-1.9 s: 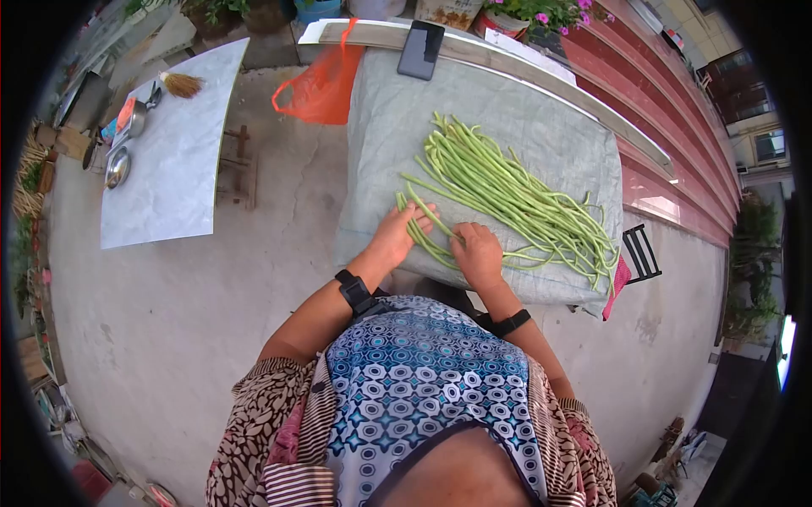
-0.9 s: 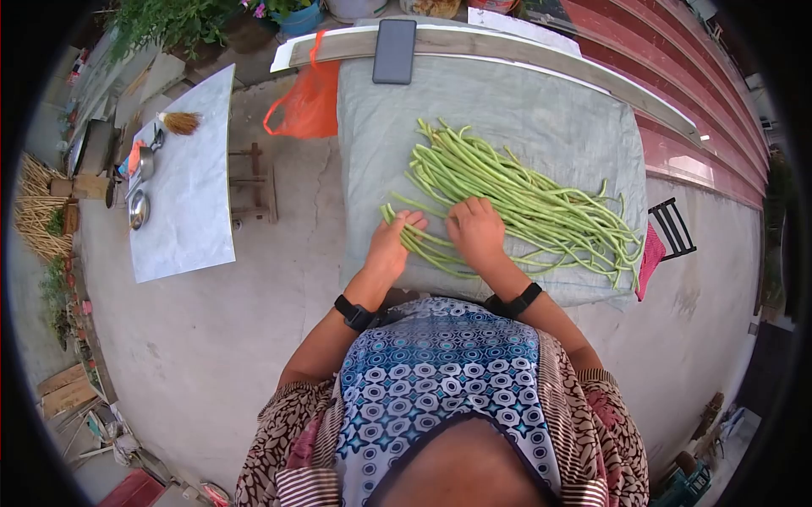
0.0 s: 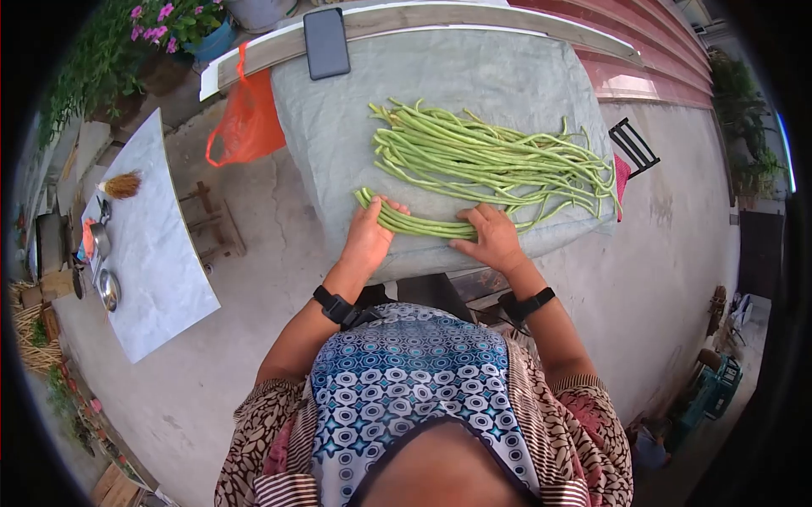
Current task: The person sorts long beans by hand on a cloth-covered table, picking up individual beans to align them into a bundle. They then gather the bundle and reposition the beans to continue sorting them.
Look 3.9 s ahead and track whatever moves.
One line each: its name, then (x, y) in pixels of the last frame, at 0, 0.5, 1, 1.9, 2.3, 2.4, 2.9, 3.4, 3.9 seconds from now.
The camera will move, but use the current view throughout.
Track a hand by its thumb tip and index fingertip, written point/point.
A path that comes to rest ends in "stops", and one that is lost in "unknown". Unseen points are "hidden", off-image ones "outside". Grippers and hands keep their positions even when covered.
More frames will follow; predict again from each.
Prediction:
left hand: (375, 197)/(386, 201) (385, 197)/(394, 194) (383, 201)/(391, 194) (395, 202)/(399, 197) (395, 202)/(405, 197) (395, 203)/(404, 198) (397, 201)/(401, 194) (399, 195)/(402, 192) (401, 195)/(399, 188)
right hand: (460, 240)/(464, 217) (451, 208)/(455, 198) (438, 236)/(434, 228) (454, 211)/(457, 205) (450, 229)/(447, 223) (453, 230)/(449, 224) (446, 205)/(444, 192) (437, 220)/(436, 209) (457, 201)/(464, 190)

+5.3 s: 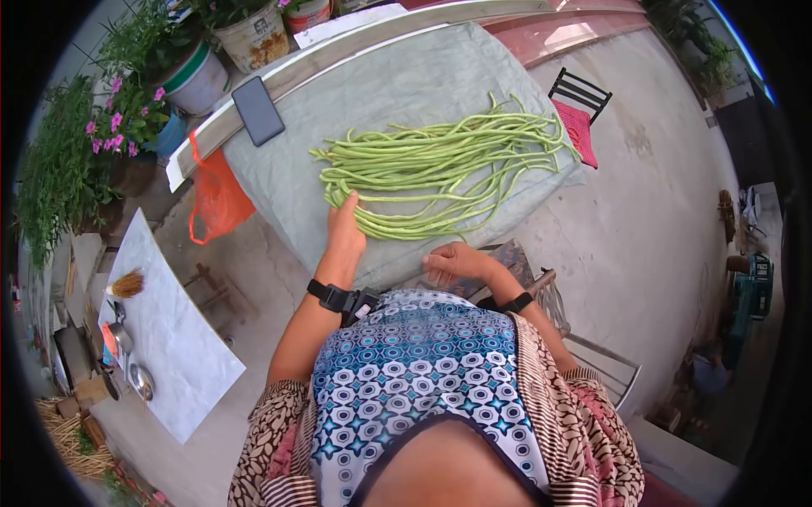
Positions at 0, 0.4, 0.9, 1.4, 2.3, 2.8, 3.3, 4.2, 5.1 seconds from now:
small bundle of long beans: (412, 226) (423, 218) (456, 243) (445, 168) hidden hidden hidden hidden hidden
small bundle of long beans: hidden hidden hidden hidden hidden hidden (402, 231) (420, 225) (412, 240)
left hand: (350, 192)/(351, 186) (378, 187)/(388, 176) (436, 228)/(447, 210) (349, 148)/(357, 141) (330, 162)/(304, 157) (378, 178)/(380, 171) (359, 206)/(370, 207) (325, 211)/(334, 211) (365, 209)/(378, 206)
right hand: (425, 262)/(428, 271) (494, 201)/(465, 186) (505, 181)/(480, 176) (539, 125)/(529, 116) (502, 155)/(502, 150) (435, 205)/(436, 193) (423, 236)/(420, 226) (464, 209)/(474, 210) (432, 240)/(430, 232)

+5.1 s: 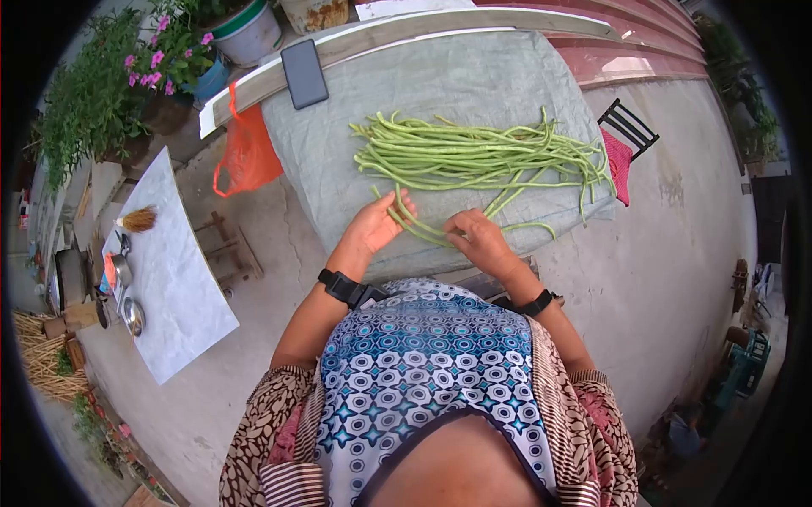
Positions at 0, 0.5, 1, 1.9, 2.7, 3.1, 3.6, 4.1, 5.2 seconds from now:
small bundle of long beans: (431, 234) (441, 235) (450, 226) (418, 231) (427, 237) (429, 231) (470, 198) (522, 153) (450, 165)
short green bean piece: hidden hidden hidden hidden hidden hidden (513, 203) (513, 203) (489, 152)
left hand: (391, 192)/(405, 192) (382, 190)/(392, 191) (352, 193)/(360, 194) (362, 190)/(374, 187) (371, 195)/(380, 192) (383, 184)/(396, 185) (360, 149)/(376, 148) (388, 131)/(405, 136) (389, 160)/(394, 160)
right hand: (452, 239)/(451, 231) (470, 237)/(482, 234) (522, 202)/(537, 211) (427, 224)/(427, 216) (443, 215)/(443, 207) (444, 246)/(442, 225) (560, 200)/(564, 197) (635, 132)/(644, 122) (524, 172)/(528, 165)

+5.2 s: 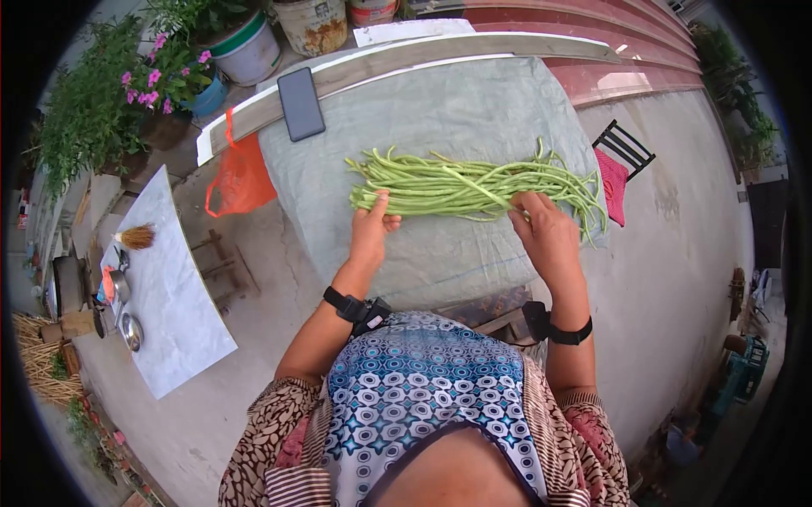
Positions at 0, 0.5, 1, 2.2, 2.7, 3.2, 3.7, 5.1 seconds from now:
pile of long green beans: (463, 180) (463, 180) (463, 180) (463, 180) (463, 180) (478, 186) (481, 184) (451, 178)
short green bean piece: (482, 189) (419, 140) (419, 140) (419, 140) (419, 140) (419, 140) (419, 140) hidden
left hand: (384, 195)/(390, 193) (384, 193)/(391, 197) (354, 189)/(337, 187) (396, 213)/(400, 213) (395, 194)/(396, 191) (395, 178)/(398, 178) (386, 167)/(386, 167) (396, 197)/(403, 194)
right hand: (515, 214)/(520, 206) (453, 187)/(452, 178) (468, 265)/(466, 258) (452, 249)/(449, 239) (454, 246)/(451, 237) (576, 222)/(560, 226) (569, 191)/(563, 191) (454, 192)/(452, 181)

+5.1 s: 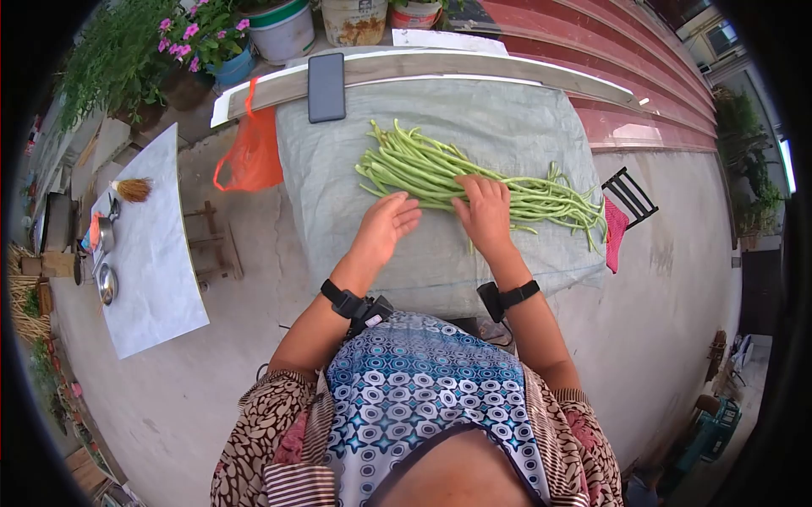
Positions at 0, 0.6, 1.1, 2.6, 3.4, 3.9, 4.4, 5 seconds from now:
small bundle of long beans: hidden (454, 220) (447, 248) (452, 250) (423, 274) (416, 273) (434, 259) (436, 266)
left hand: (400, 192)/(407, 193) (353, 184)/(365, 193) (356, 198)/(362, 209) (358, 203)/(365, 205) (367, 204)/(380, 200) (371, 202)/(385, 195) (350, 203)/(362, 199) (364, 199)/(372, 186)
right hand: (459, 199)/(459, 187) (532, 211)/(534, 207) (573, 270)/(577, 252) (553, 238)/(554, 236) (448, 230)/(450, 217) (431, 248)/(429, 238) (499, 242)/(501, 238) (525, 254)/(528, 226)

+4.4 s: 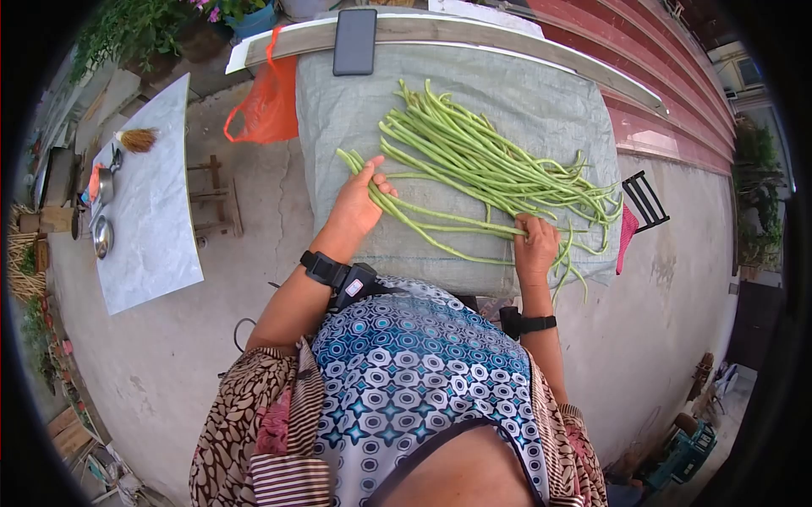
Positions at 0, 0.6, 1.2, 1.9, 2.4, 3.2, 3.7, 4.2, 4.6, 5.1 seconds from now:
small bundle of long beans: (450, 231) (453, 238) (441, 243) (429, 239) (439, 231) (444, 240) (426, 238) (442, 237) (444, 237) (431, 235)
left hand: (368, 162)/(381, 159) (385, 158)/(394, 146) (385, 178)/(396, 174) (396, 174)/(411, 169) (387, 168)/(396, 173) (385, 174)/(391, 175) (386, 174)/(396, 170) (380, 170)/(382, 177) (380, 171)/(385, 172) (382, 176)/(387, 172)
right hand: (520, 223)/(522, 219) (543, 239)/(550, 210) (460, 199)/(464, 191) (431, 225)/(437, 217) (461, 224)/(465, 217) (488, 214)/(487, 197) (427, 209)/(427, 198) (482, 230)/(488, 227) (505, 211)/(507, 202) (451, 206)/(455, 200)

